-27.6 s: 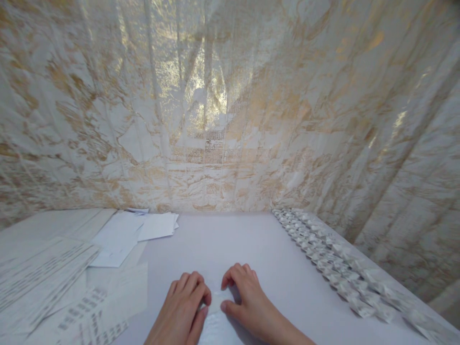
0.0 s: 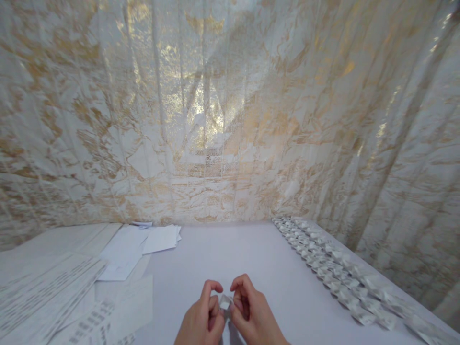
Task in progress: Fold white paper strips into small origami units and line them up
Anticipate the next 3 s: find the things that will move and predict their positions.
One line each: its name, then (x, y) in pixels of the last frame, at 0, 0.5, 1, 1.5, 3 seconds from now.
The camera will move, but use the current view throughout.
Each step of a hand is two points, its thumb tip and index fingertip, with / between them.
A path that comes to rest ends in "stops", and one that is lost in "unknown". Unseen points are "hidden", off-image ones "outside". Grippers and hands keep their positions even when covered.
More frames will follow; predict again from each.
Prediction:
small white folded paper unit: (225, 302) (224, 306) (384, 318) (403, 338) hidden
left hand: (223, 309)/(223, 298) (224, 301)/(223, 294) (229, 305)/(227, 304) (229, 308)/(226, 310) (130, 301)/(131, 280)
right hand: (231, 312)/(229, 296) (233, 301)/(225, 306) (379, 313)/(382, 325) (406, 334)/(403, 342) (232, 322)/(221, 310)

